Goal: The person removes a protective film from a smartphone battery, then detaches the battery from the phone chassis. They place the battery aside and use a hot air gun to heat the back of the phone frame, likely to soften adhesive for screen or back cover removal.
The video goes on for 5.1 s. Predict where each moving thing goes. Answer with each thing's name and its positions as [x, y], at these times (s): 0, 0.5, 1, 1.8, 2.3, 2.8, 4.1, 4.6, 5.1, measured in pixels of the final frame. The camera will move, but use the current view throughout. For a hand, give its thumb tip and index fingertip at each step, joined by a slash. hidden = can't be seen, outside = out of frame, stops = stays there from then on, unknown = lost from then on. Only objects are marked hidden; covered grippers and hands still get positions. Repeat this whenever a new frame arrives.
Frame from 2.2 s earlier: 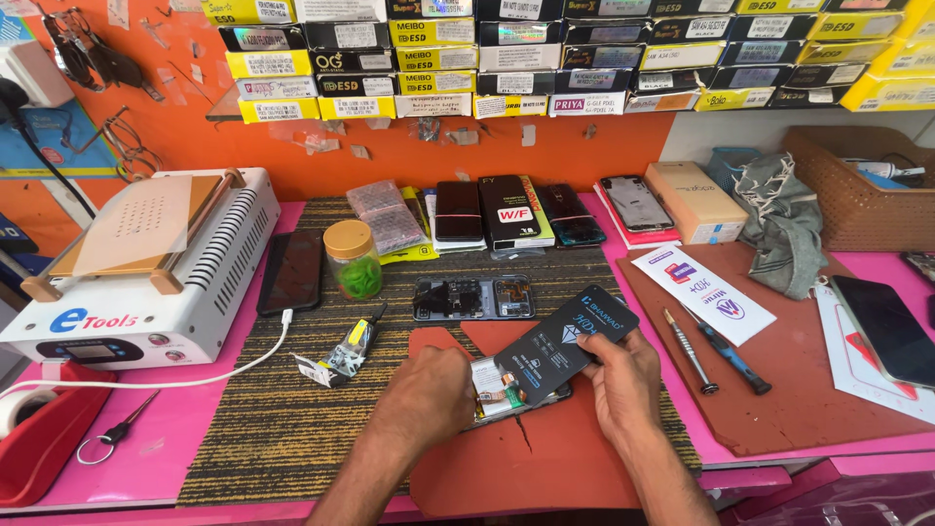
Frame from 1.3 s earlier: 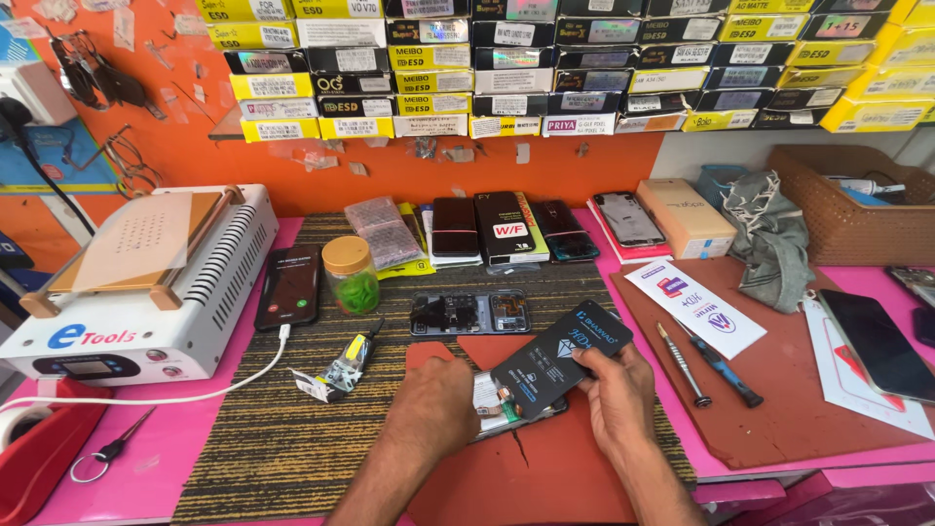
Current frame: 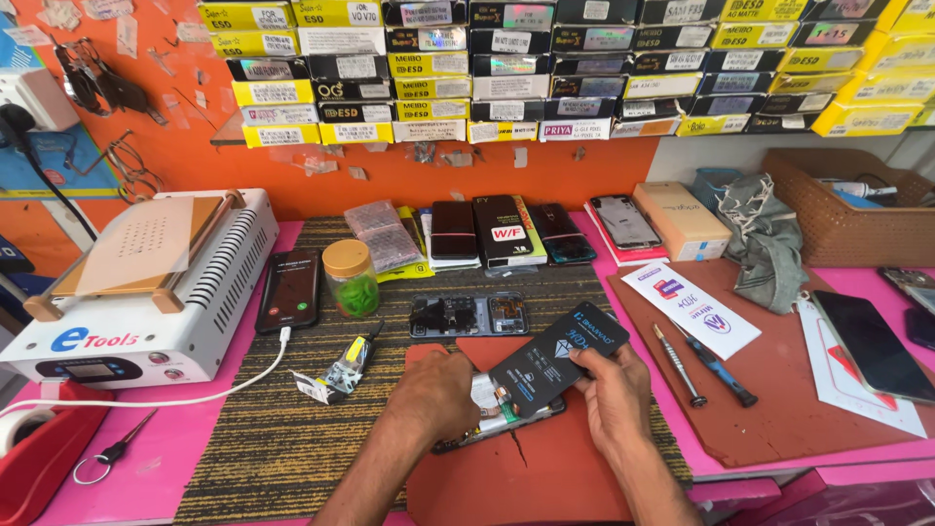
black printed screen protector: [560, 358] [584, 329] [582, 260] [572, 270] [580, 286] [567, 292] stops
white phone battery with yellow edges: [489, 399] [500, 400] [500, 398] [500, 398] [516, 399] [500, 400] [489, 408] stops
left hand: [469, 415]/[454, 390] [467, 381]/[454, 382] [521, 273]/[526, 272] [500, 284]/[497, 284] [521, 439]/[499, 394] [483, 411]/[482, 381] [467, 398]/[468, 379] stops
right hand: [577, 353]/[585, 331] [605, 325]/[620, 297] [600, 267]/[621, 244] [605, 280]/[610, 270] [607, 287]/[616, 287] [599, 301]/[611, 295] [515, 416]/[512, 412] [506, 413]/[507, 403] [513, 412]/[513, 408]

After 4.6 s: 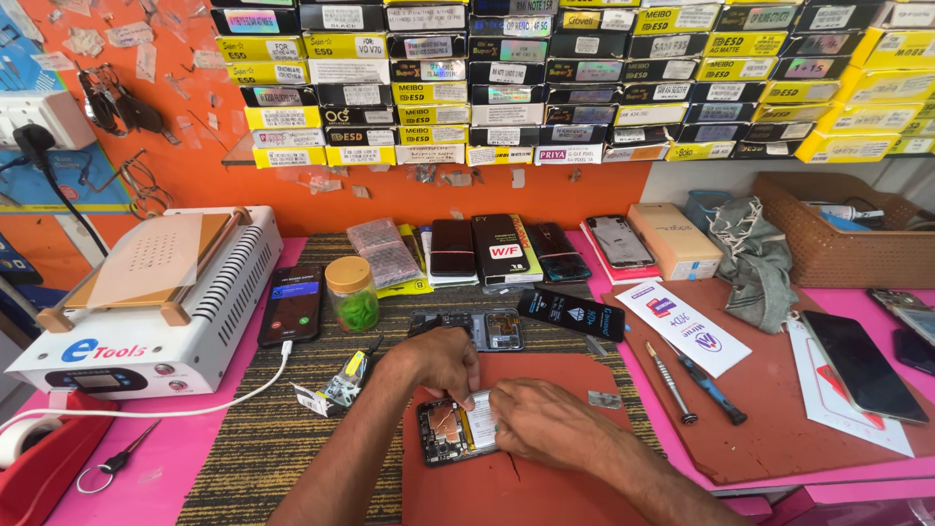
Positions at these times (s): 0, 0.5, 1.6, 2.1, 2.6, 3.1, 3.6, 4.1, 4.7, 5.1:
opened smartphone chassis with black screen: [484, 422] [485, 422] [482, 368] [499, 366] [494, 372] [495, 378] [497, 377] [500, 385] [459, 347] [465, 368]
white phone battery with yellow edges: [485, 419] [488, 417] hidden hidden hidden hidden hidden hidden [538, 332] [549, 456]
clear battery film with green pull tab: [504, 432] [504, 432] hidden hidden [507, 380] [508, 386] [511, 391] [515, 396] [563, 350] [559, 373]
left hand: [469, 408]/[470, 390] [469, 408]/[471, 390] [467, 310]/[471, 331] [510, 318]/[498, 302] [506, 336]/[516, 308] [506, 346]/[521, 313] [510, 342]/[523, 315] [513, 350]/[530, 325] [468, 309]/[497, 315] [472, 322]/[495, 304]
right hand: [506, 425]/[508, 415] [513, 424]/[513, 420] [511, 359]/[514, 360] [511, 348]/[507, 350] [503, 356]/[501, 369] [507, 365]/[509, 380] [506, 367]/[509, 396] [511, 372]/[514, 386] [585, 358]/[581, 367] [560, 356]/[559, 362]

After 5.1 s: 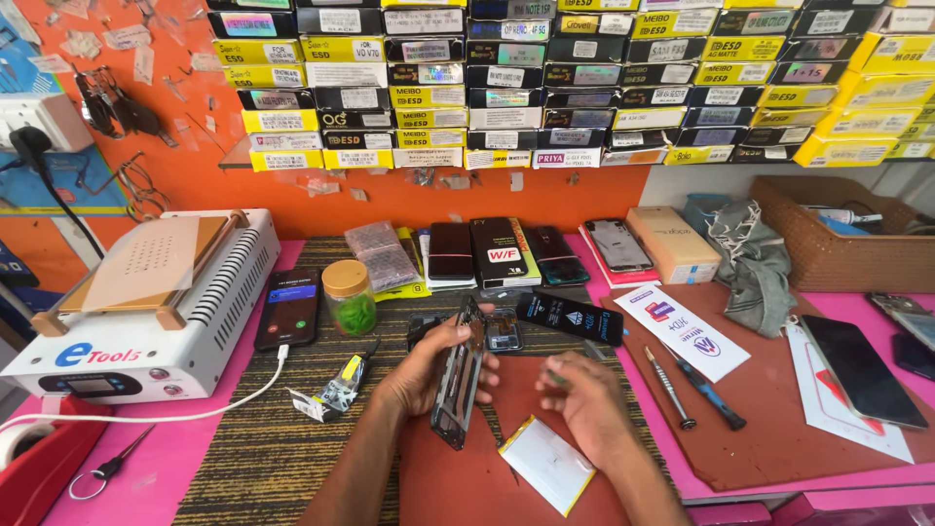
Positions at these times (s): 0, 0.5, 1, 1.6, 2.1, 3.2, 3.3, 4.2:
opened smartphone chassis with black screen: [459, 374] [458, 375] [458, 375] [460, 373] [472, 371] [472, 365] [476, 363] [497, 389]
white phone battery with yellow edges: [546, 463] [546, 463] [546, 463] [546, 463] [546, 463] [575, 353] stops
clear battery film with green pull tab: [554, 378] [549, 393] [618, 361] [640, 384] hidden hidden hidden [628, 379]
crumpled black and yellow glue tube: [336, 389] [336, 389] [336, 389] [336, 389] [336, 389] [336, 389] [336, 389] [316, 396]
left hand: [466, 327]/[489, 309] [464, 326]/[486, 310] [466, 326]/[488, 311] [467, 328]/[487, 308] [462, 332]/[483, 301] [451, 330]/[461, 295] [456, 333]/[458, 297] [291, 321]/[274, 299]
right hand: [555, 361]/[554, 367] [542, 390]/[560, 399] [606, 364]/[604, 365] [644, 364]/[637, 373] [579, 391]/[607, 394] [587, 343]/[590, 334] [567, 341]/[581, 327] [506, 435]/[512, 332]

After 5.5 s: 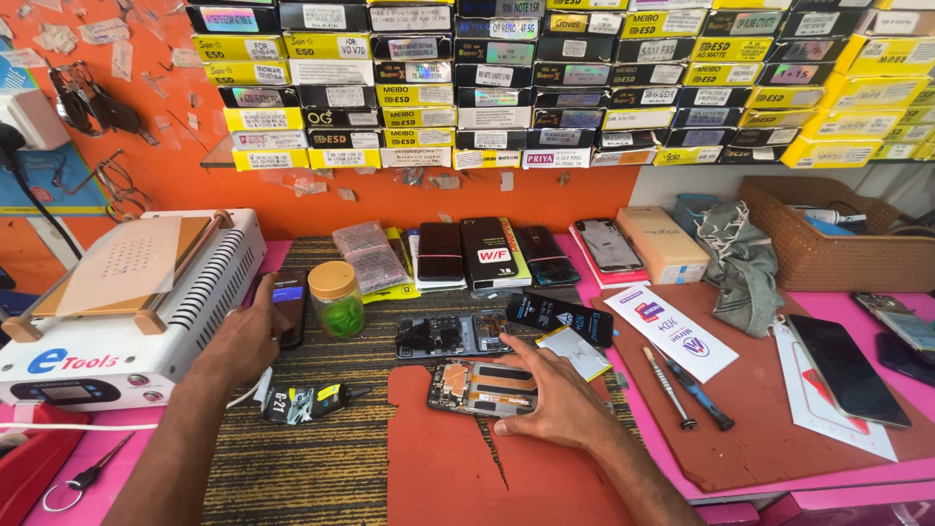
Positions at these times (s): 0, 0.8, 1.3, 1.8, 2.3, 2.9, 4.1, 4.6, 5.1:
opened smartphone chassis with black screen: [489, 390] [489, 391] [488, 389] [489, 393] [490, 400] [472, 404] [492, 379] [486, 378] [482, 382]
left hand: [263, 335]/[264, 273] [246, 335]/[238, 279] [239, 341]/[235, 280] [254, 313]/[251, 271] [468, 462]/[470, 369] [471, 450]/[458, 369] [452, 377]/[434, 347] [424, 368]/[414, 353] [435, 374]/[425, 347]
right hand: [499, 436]/[505, 332] [498, 435]/[506, 329] [498, 434]/[508, 330] [496, 437]/[506, 329] [497, 441]/[488, 359] [480, 408]/[475, 402] [530, 396]/[525, 381] [527, 383]/[523, 370] [590, 390]/[589, 383]

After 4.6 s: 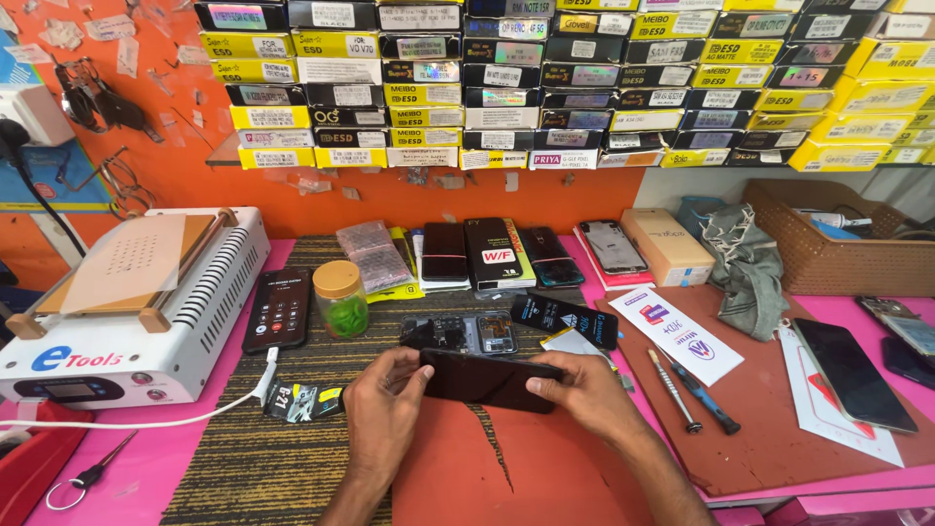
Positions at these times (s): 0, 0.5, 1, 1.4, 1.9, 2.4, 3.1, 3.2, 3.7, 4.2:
thin metal razor blade: [596, 412] [596, 412] [590, 416] [592, 417] [525, 348] [517, 355] stops
left hand: [428, 369]/[418, 354] [439, 375]/[429, 348] [436, 367]/[427, 354] [435, 340]/[431, 372] [438, 339]/[434, 372] [439, 341]/[440, 376] [434, 339]/[430, 371] [434, 339]/[430, 371] [435, 340]/[430, 373] [495, 382]/[488, 363]
right hand: [530, 385]/[526, 372] [594, 393]/[593, 386] [597, 428]/[600, 424] [606, 411]/[597, 417] [535, 356]/[527, 335] [532, 361]/[518, 348] [532, 369]/[516, 357] [534, 365]/[517, 355] stops

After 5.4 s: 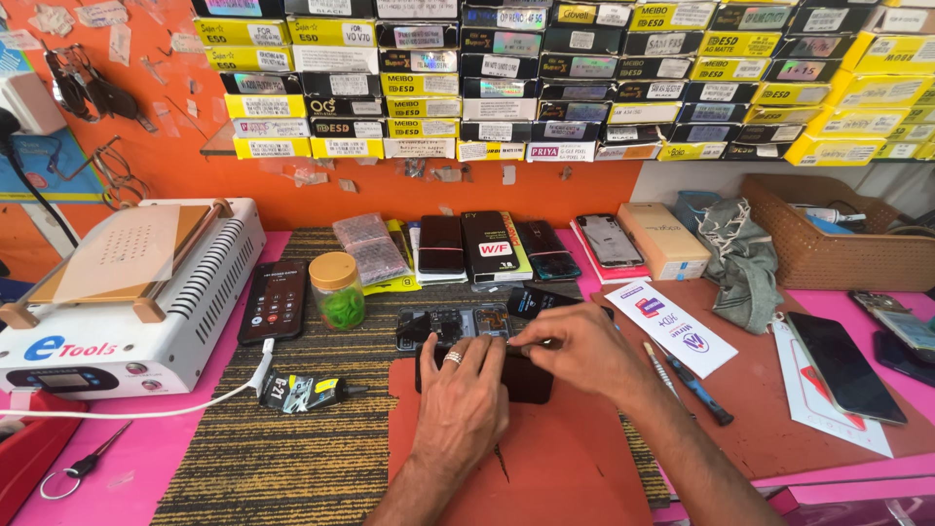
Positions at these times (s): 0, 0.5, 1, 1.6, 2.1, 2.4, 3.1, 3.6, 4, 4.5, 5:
thin metal razor blade: [513, 349] [511, 347] [512, 349] [512, 349] [544, 339] [560, 353] hidden hidden hidden hidden hidden
left hand: [491, 384]/[495, 339] [489, 375]/[498, 346] [490, 379]/[500, 349] [491, 374]/[503, 354] [489, 377]/[502, 341] [490, 371]/[504, 342] [488, 368]/[502, 342] [492, 367]/[503, 344] [504, 365]/[504, 347] [491, 371]/[498, 352] [295, 287]/[228, 258]
right hand: [531, 352]/[514, 340] [526, 349]/[510, 339] [524, 352]/[513, 342] [522, 353]/[511, 341] [550, 334]/[538, 330] [553, 363]/[545, 352] [545, 339]/[532, 337] [527, 365]/[527, 349] [516, 367]/[521, 345] [514, 369]/[517, 349] [514, 367]/[517, 354]

